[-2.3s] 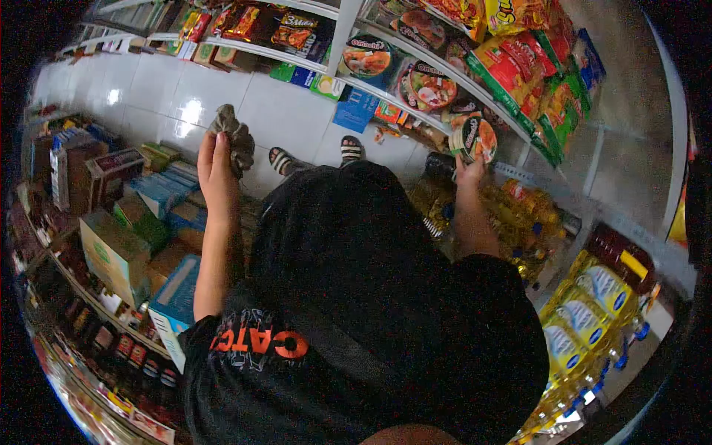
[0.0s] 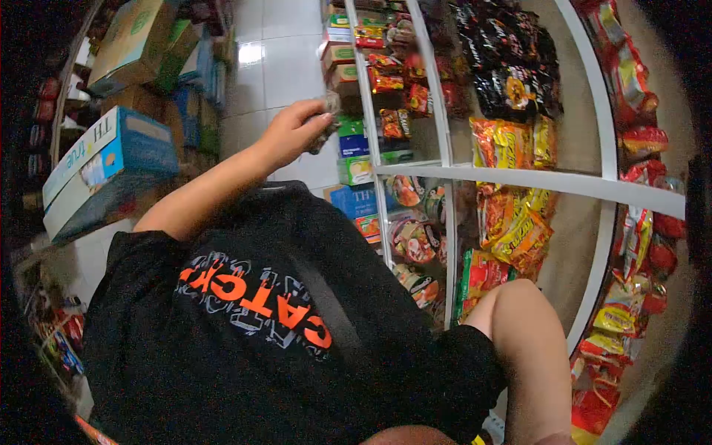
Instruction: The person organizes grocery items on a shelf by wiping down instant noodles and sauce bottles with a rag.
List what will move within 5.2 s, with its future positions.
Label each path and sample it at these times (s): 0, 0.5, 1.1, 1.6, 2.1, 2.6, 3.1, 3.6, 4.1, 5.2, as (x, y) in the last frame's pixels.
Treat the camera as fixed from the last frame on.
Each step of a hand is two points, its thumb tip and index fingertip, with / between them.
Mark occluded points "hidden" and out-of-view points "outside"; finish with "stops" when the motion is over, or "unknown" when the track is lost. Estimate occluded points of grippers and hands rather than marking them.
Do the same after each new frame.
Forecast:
grey rag: hidden hidden (123, 7) outside outside outside outside hidden hidden outside

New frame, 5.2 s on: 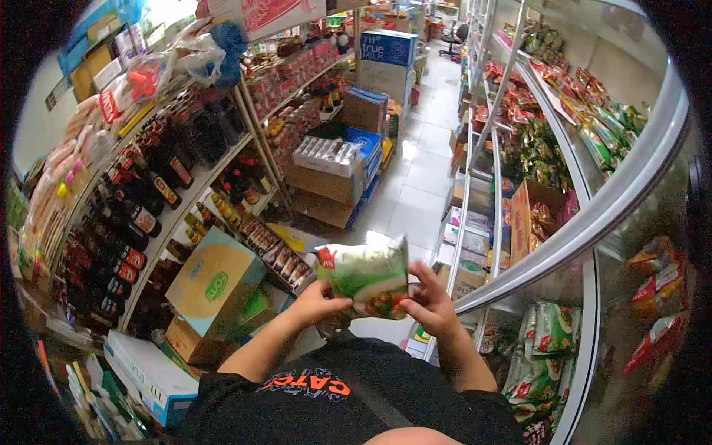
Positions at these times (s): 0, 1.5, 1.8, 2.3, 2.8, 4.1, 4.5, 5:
grey rag: (332, 323) (391, 256) (381, 270) (389, 297) hidden (385, 267) (397, 292) (364, 281)
green instant noodle packet: (365, 278) (360, 281) (355, 282) (363, 279) (359, 278) (410, 308) (517, 341) (563, 322)
left hand: (347, 299)/(346, 283) (364, 301)/(364, 294) (361, 299)/(362, 294) (349, 281)/(365, 282) (338, 283)/(360, 286) (395, 290)/(395, 284) (396, 306)/(399, 297) (367, 295)/(370, 282)
right hand: (405, 305)/(409, 267) (387, 269)/(393, 258) (389, 282)/(388, 266) (389, 292)/(390, 276) (375, 285)/(362, 285) (415, 312)/(441, 293) (534, 349)/(555, 347) (577, 328)/(589, 333)

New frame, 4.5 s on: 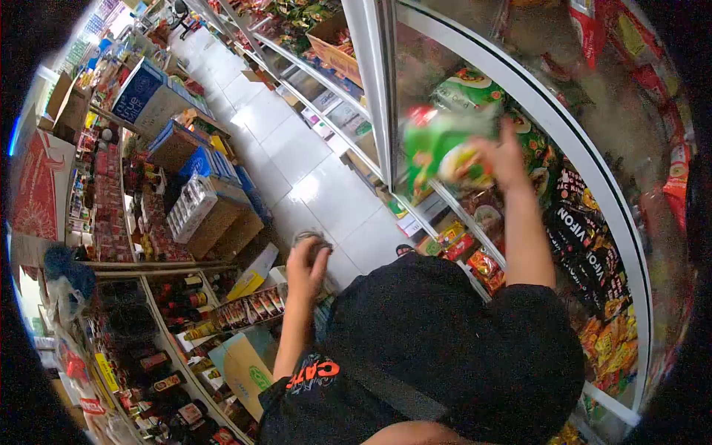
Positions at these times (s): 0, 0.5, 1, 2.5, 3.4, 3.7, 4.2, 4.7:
grey rag: (311, 243) (288, 265) (270, 269) (206, 167) hidden hidden hidden hidden
green instant noodle packet: (451, 148) (471, 85) (425, 86) hidden hidden hidden hidden hidden
left hand: (326, 251)/(319, 242) (303, 270)/(292, 259) (283, 275)/(275, 263) (218, 167)/(214, 159) (186, 93)/(190, 92) (185, 82)/(189, 83) (191, 72)/(193, 74) (200, 76)/(203, 78)
right hand: (473, 137)/(491, 112) (490, 76)/(508, 67) (430, 177)/(429, 131) (264, 55)/(266, 43) (239, 16)/(241, 12) outside outside outside

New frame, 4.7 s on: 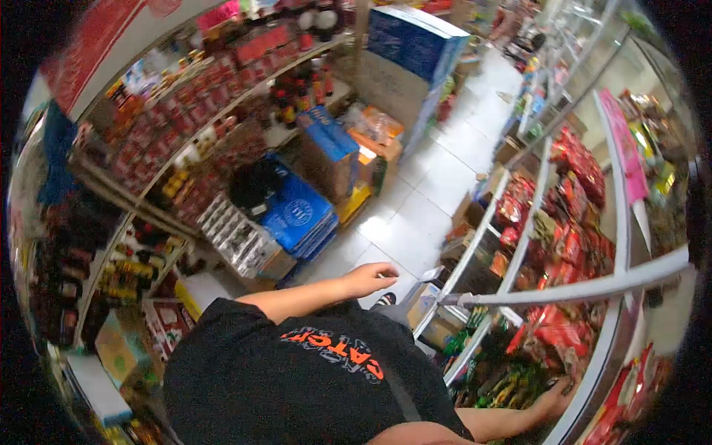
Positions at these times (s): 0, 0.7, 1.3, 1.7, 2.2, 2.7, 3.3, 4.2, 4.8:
grey rag: hidden (461, 296) (413, 243) (385, 259) (423, 241) (429, 254) (438, 267) (379, 261) (366, 274)
red Cung Dinh noodle packet: (560, 337) (410, 251) (386, 250) (421, 258) (383, 259) (390, 259) (395, 266) (351, 261) (342, 249)
left hand: (395, 281)/(397, 277) (380, 253)/(405, 249) (375, 264)/(387, 250) (389, 274)/(395, 266) (381, 268)/(389, 263) (374, 263)/(384, 259) (363, 257)/(388, 259) (371, 260)/(385, 267) (369, 260)/(382, 268)
right hand: (569, 377)/(575, 372) (458, 296)/(464, 285) (415, 257)/(414, 241) (396, 272)/(395, 254) (417, 259)/(422, 242) (426, 264)/(432, 249) (434, 266)/(435, 261) (379, 275)/(382, 248) (366, 289)/(368, 274)

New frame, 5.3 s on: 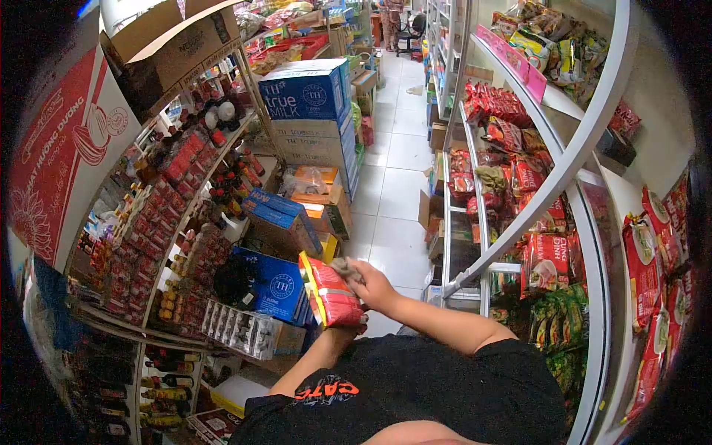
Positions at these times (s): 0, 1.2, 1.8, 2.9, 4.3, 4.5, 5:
grey rag: (346, 269) (341, 291) (333, 300) (328, 305) (381, 307) (394, 311) (403, 290)
red Cung Dinh noodle packet: (330, 294) (490, 293) (561, 246) hidden hidden hidden hidden
red Cung Dinh noodle packet: hidden hidden hidden hidden (507, 306) (431, 287) (359, 276)
left hand: (333, 289)/(348, 284) (335, 276)/(339, 273) (326, 286)/(330, 283) (322, 290)/(327, 286) (365, 287)/(384, 289) (385, 292)/(405, 290) (348, 301)/(368, 287)
right hand: (348, 283)/(346, 263) (518, 281)/(515, 266) (587, 247)/(584, 240) (579, 222)/(579, 212) (534, 275)/(532, 264) (472, 270)/(469, 267) (385, 288)/(382, 270)

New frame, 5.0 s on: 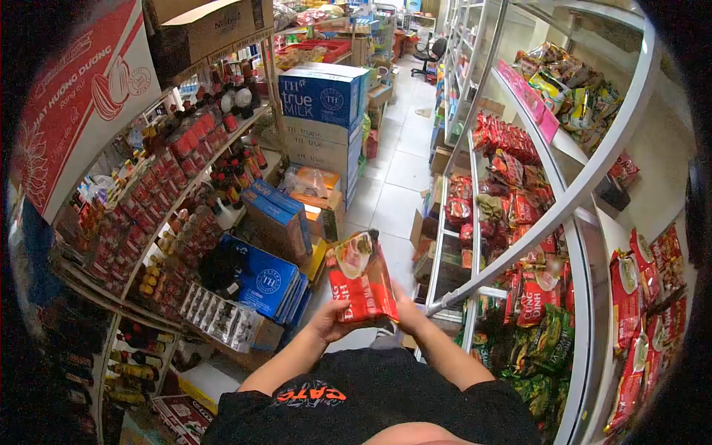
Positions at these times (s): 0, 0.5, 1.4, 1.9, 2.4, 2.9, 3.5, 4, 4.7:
grey rag: (399, 299) (406, 283) (415, 263) (465, 238) (419, 254) (406, 268) (419, 260) (415, 265) (394, 266)
red Cung Dinh noodle packet: (360, 279) (365, 270) (418, 247) (431, 255) (402, 277) (378, 262) (394, 274) (398, 278) (419, 283)
left hand: (349, 301)/(368, 291) (359, 291)/(361, 276) (413, 277)/(404, 252) (421, 283)/(418, 251) (398, 286)/(395, 275) (375, 274)/(364, 256) (382, 289)/(373, 265) (388, 289)/(380, 268) (396, 296)/(396, 280)
right hand: (384, 294)/(383, 277) (414, 270)/(410, 269) (412, 283)/(411, 264) (457, 245)/(463, 234) (418, 258)/(419, 246) (407, 272)/(406, 260) (417, 259)/(420, 253) (416, 261)/(412, 259) (411, 266)/(398, 266)

